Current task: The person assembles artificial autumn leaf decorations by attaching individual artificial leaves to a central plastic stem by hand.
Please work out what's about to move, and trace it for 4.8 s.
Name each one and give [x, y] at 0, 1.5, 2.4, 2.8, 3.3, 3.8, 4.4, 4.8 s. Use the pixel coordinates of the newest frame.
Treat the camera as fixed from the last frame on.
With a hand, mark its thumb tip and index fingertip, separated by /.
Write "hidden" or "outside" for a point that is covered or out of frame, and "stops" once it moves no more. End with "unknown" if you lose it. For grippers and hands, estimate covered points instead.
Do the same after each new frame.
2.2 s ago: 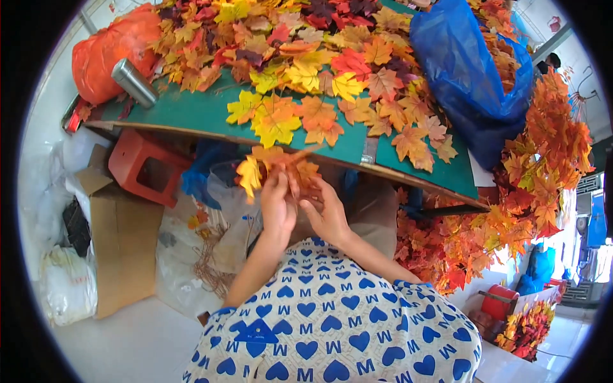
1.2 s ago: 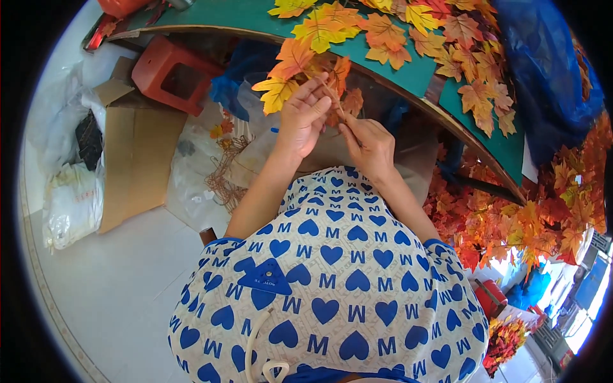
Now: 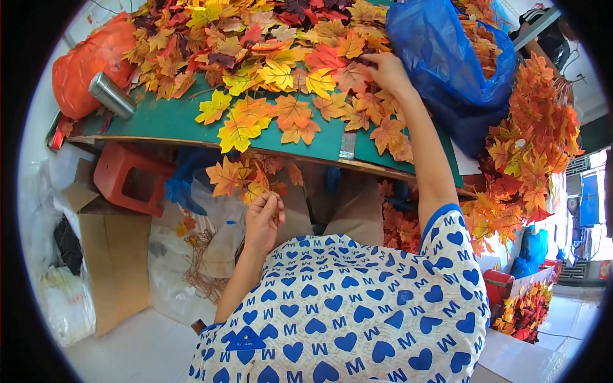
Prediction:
red and purple leaf sprig: hidden [358, 76] [303, 172] [302, 173] [297, 174] [300, 175] [298, 179] [297, 181]
left hand: [271, 197]/[276, 198] [281, 195]/[278, 186] [288, 193]/[283, 185] [288, 193]/[283, 186] [290, 194]/[285, 185] [285, 192]/[282, 184] [286, 195]/[283, 184] [288, 197]/[284, 190]
right hand: [368, 66]/[367, 52] [353, 94]/[353, 91] [298, 180]/[296, 177] [298, 182]/[297, 175] [300, 182]/[296, 179] [294, 189]/[297, 180] [295, 192]/[296, 184] [299, 189]/[293, 188]

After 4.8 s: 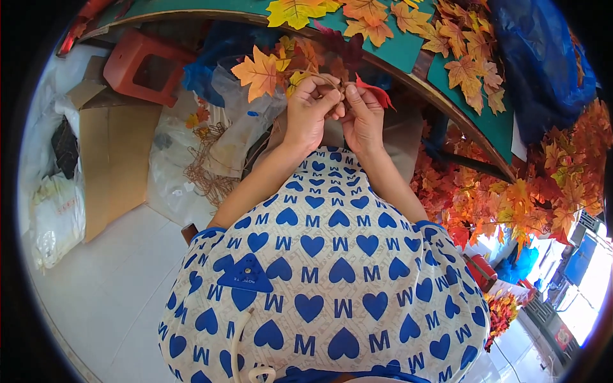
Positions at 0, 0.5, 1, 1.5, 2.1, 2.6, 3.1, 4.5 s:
plastic stem with autumn leaves: [292, 65] [290, 69] [276, 67] [288, 62] [292, 65] [296, 69] [296, 65] [312, 51]
red and purple leaf sprig: [354, 79] [348, 78] [328, 67] [311, 49] [280, 97] [280, 101] [273, 97] [291, 60]
pinkish-orange maple leaf sprig: outside outside outside outside outside outside outside [378, 79]
left hand: [339, 93]/[336, 83] [335, 90]/[333, 84] [311, 73]/[308, 69] [308, 88]/[310, 83] [301, 96]/[306, 92] [300, 112]/[305, 110] [296, 108]/[300, 104] [331, 81]/[327, 64]
right hand: [354, 88]/[346, 85] [343, 89]/[342, 88] [331, 86]/[326, 74] [324, 104]/[319, 87] [378, 54]/[370, 34] outside outside [351, 72]/[346, 67]

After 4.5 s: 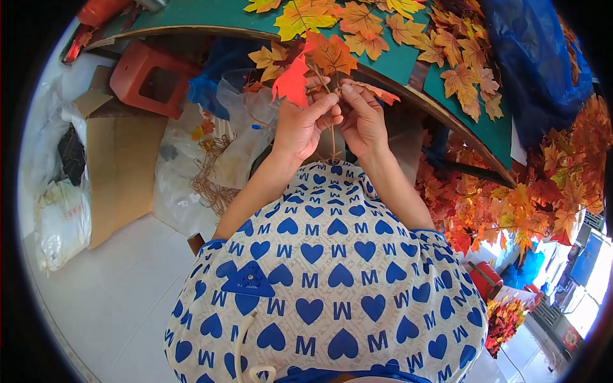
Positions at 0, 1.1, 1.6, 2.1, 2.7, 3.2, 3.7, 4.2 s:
plastic stem with autumn leaves: [311, 67] [306, 78] [299, 71] [313, 71] [309, 66] [303, 72] stops
red and purple leaf sprig: [292, 77] [294, 91] [289, 69] [318, 44] [302, 31] [309, 33] [332, 34] [331, 34]
pinkish-orange maple leaf sprig: [375, 92] [360, 102] [339, 82] [342, 91] [303, 101] [290, 103] [296, 110] [297, 107]
golden-orange two-leaf sprig: [492, 105] [492, 105] [492, 105] [492, 105] [490, 98] [534, 102] [367, 86] [363, 90]
left hand: [330, 96]/[327, 79] [321, 103]/[319, 90] [311, 90]/[305, 82] [335, 107]/[344, 106] [321, 99]/[332, 101] [322, 107]/[329, 99] [353, 108]/[350, 94] [351, 107]/[348, 95]
right hand: [349, 86]/[345, 81] [334, 100]/[336, 95] [338, 113]/[333, 102] [345, 119]/[340, 117] [485, 109]/[486, 98] [529, 108]/[533, 103] [372, 97]/[371, 87] [369, 99]/[366, 91]

